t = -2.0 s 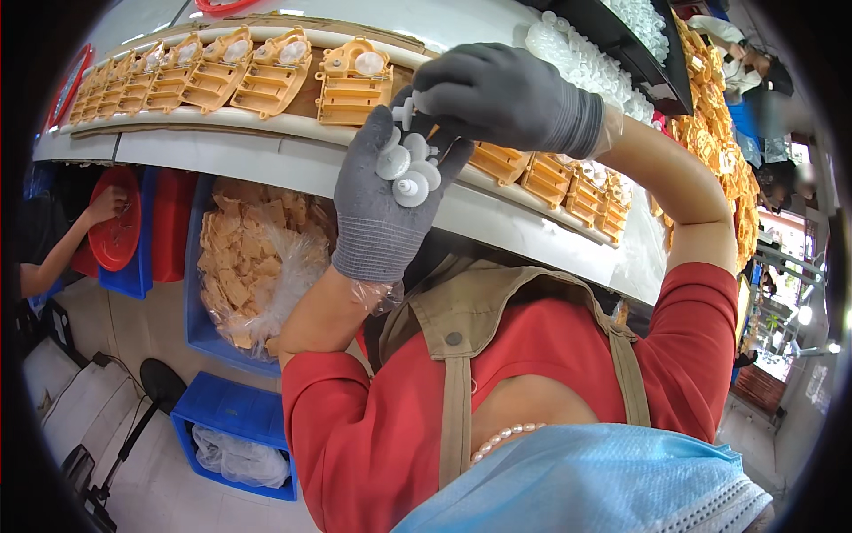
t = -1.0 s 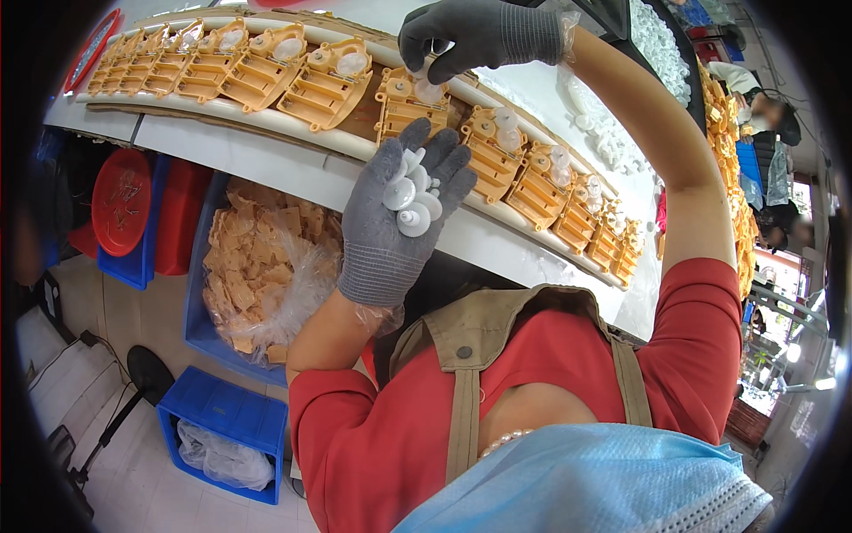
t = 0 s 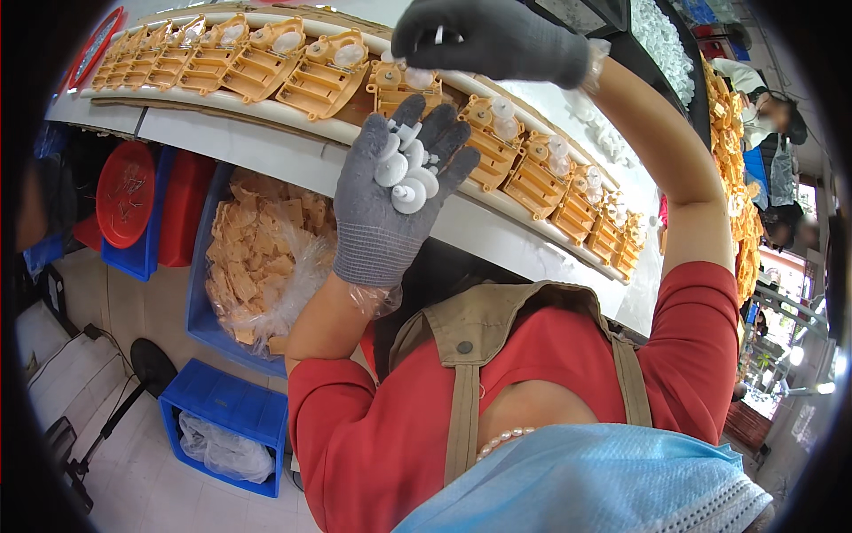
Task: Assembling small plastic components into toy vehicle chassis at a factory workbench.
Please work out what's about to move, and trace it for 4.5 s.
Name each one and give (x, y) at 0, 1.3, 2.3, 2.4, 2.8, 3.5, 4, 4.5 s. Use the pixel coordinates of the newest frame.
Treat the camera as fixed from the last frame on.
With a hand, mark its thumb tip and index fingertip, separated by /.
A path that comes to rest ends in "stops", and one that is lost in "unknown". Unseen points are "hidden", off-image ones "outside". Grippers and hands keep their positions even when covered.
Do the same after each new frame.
handful of white plastic gears: (406, 169) (373, 161) (327, 156) (327, 154) (328, 151) (330, 148) stops
white plastic gear: (438, 36) (351, 38) stops
left hand: (372, 113)/(423, 98) (334, 113)/(390, 90) (284, 114)/(329, 87) (287, 115)/(330, 84) (289, 109)/(332, 81) (285, 109)/(334, 82) (289, 106)/(335, 81) (295, 102)/(337, 80)
right hand: (423, 60)/(415, 50) (366, 23)/(372, 19) (376, 39)/(364, 26) (373, 39)/(360, 27) (375, 32)/(349, 22) (369, 40)/(339, 27) (364, 38)/(341, 24) (366, 37)/(362, 24)

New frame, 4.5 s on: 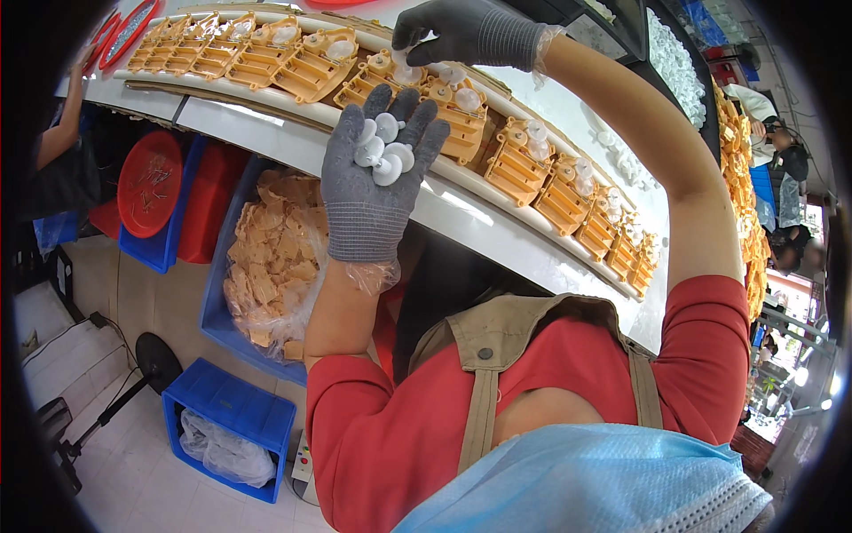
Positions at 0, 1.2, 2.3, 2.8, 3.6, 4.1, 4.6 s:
handful of white plastic gears: (382, 149) (388, 147) (388, 144) (336, 141) (321, 143) (320, 140) (322, 136)
white plastic gear: hidden hidden (402, 115) (360, 10) (345, 28) (342, 31) (338, 35)
left hand: (351, 106)/(390, 91) (355, 105)/(393, 87) (344, 101)/(393, 86) (287, 104)/(335, 71) (274, 110)/(317, 78) (274, 112)/(315, 81) (278, 105)/(321, 67)
right hand: (417, 53)/(411, 41) (432, 55)/(404, 41) (421, 116)/(408, 104) (378, 8)/outside (361, 31)/(340, 23) (354, 115)/(325, 95) (381, 116)/(372, 97)

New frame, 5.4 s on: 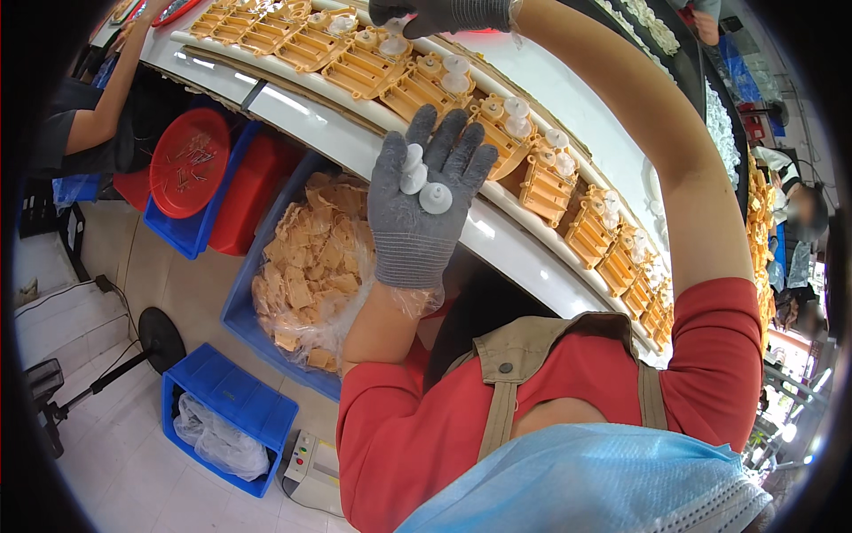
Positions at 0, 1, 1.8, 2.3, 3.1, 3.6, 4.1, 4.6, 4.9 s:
handful of white plastic gears: (422, 179) (420, 179) (368, 155) (357, 150) (338, 166) stops
white plastic gear: (435, 199) (434, 199) (391, 147) (392, 118) (332, 14) (329, 18) stops
left hand: (387, 133)/(429, 110) (384, 134)/(425, 109) (323, 137)/(364, 101) (315, 129)/(353, 90) (302, 153)/(327, 117) (306, 150)/(329, 112) unknown
right hand: (405, 30)/(382, 18) (405, 35)/(383, 23) (437, 146)/(399, 144) (421, 130)/(408, 99) (358, 9)/outside (358, 13)/outside (354, 7)/outside stops

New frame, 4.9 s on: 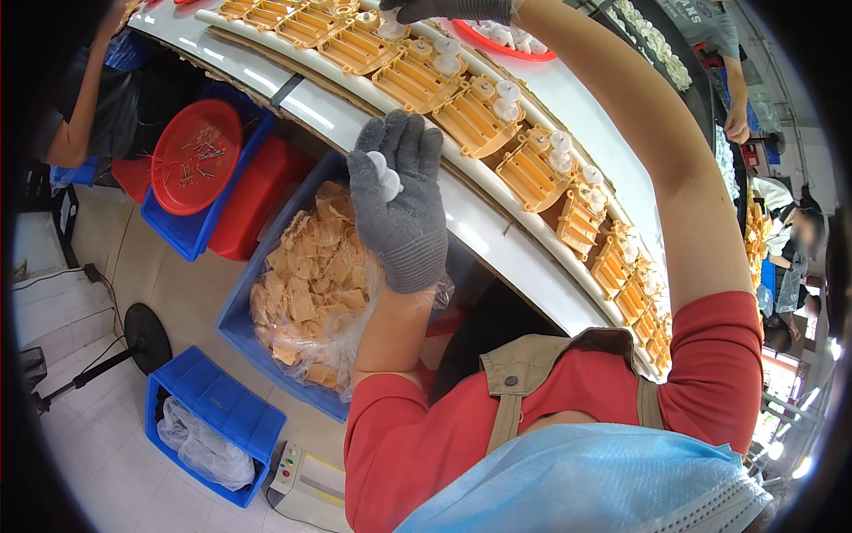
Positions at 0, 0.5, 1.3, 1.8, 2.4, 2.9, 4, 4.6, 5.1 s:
handful of white plastic gears: (383, 176) (383, 176) (383, 177) (446, 142) hidden hidden hidden hidden hidden
right hand: (408, 11)/outside (409, 12)/outside (409, 10)/outside (649, 159)/(643, 137) (706, 374)/(711, 365) (701, 364)/(707, 355) (761, 273)/(747, 257) (658, 78)/(645, 76) (680, 104)/(666, 90)

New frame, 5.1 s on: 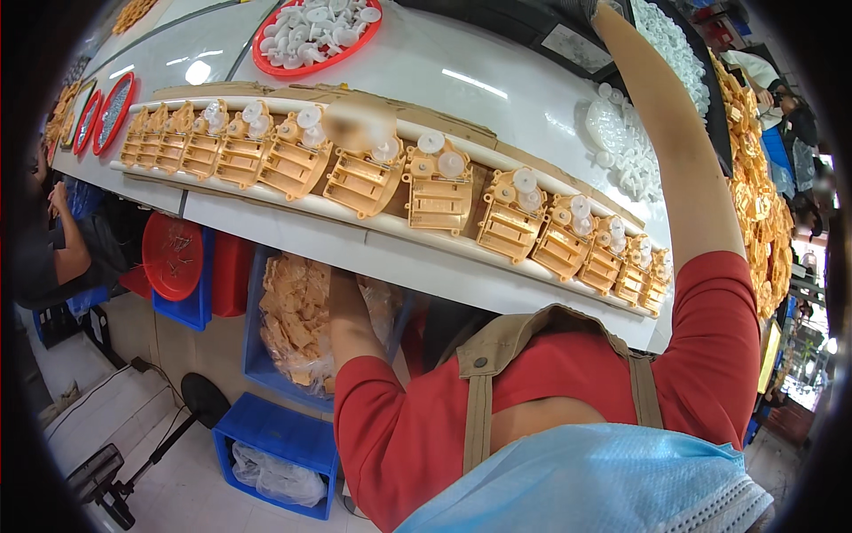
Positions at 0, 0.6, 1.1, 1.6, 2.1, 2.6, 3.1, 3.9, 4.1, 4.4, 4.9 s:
handful of cream plastic gears: hidden hidden hidden (700, 146) (673, 190) (652, 220) (650, 243) (614, 265) (613, 266) (614, 271) (618, 275)
cream plastic gear: hidden hidden hidden hidden hidden hidden (683, 253) (665, 257) (662, 255) (662, 256) (667, 265)
left hand: (331, 220)/(325, 217) (287, 283)/(286, 280) (492, 151)/(488, 120) (677, 139)/(672, 133) (658, 148)/(679, 157) (655, 186)/(671, 197) (662, 214)/(670, 221) (614, 236)/(628, 236) (613, 237)/(628, 237) (614, 242)/(628, 243) (617, 245)/(634, 247)
right hand: outside (513, 3)/outside outside (707, 128)/(700, 123) (712, 185)/(697, 168) (689, 224)/(699, 207) (683, 250)/(684, 235) (663, 256)/(663, 240) (660, 255)/(659, 242) (661, 257)/(660, 241) (659, 265)/(663, 248)

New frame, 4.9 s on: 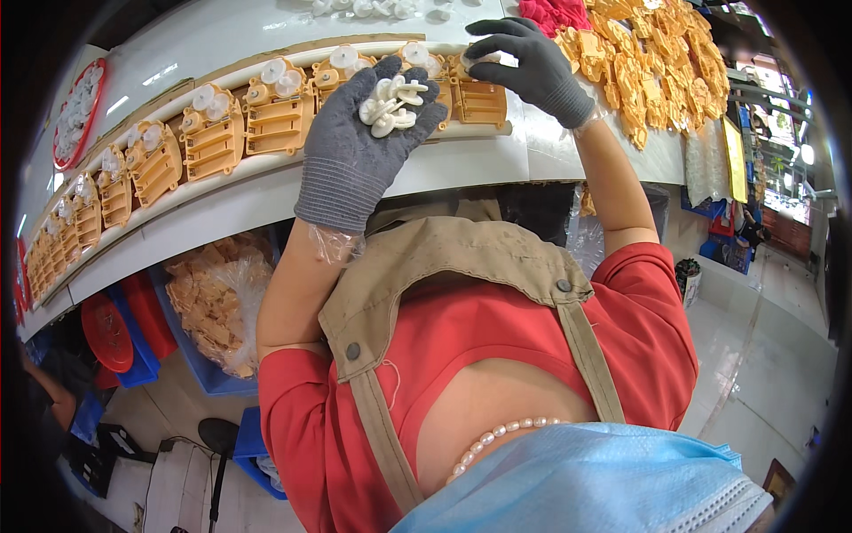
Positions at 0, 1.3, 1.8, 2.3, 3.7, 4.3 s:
handful of cream plastic gears: (391, 105) (387, 120) (382, 121) (386, 122) (337, 135) (337, 133)
cream plastic gear: (474, 60) hidden hidden hidden (449, 68) (449, 68)
cream plastic gear: hidden (411, 53) (404, 56) hidden (376, 73) (376, 73)
cream plastic gear: hidden hidden hidden (382, 91) (329, 64) hidden
left hand: (358, 73)/(398, 63) (363, 92)/(396, 81) (368, 94)/(400, 86) (345, 82)/(392, 73) (305, 100)/(335, 95) (275, 103)/(333, 80)
right hand: (475, 68)/(469, 47) (427, 59)/(415, 38) (420, 59)/(407, 41) (414, 95)/(396, 83) (348, 63)/(331, 47) (341, 107)/(319, 95)

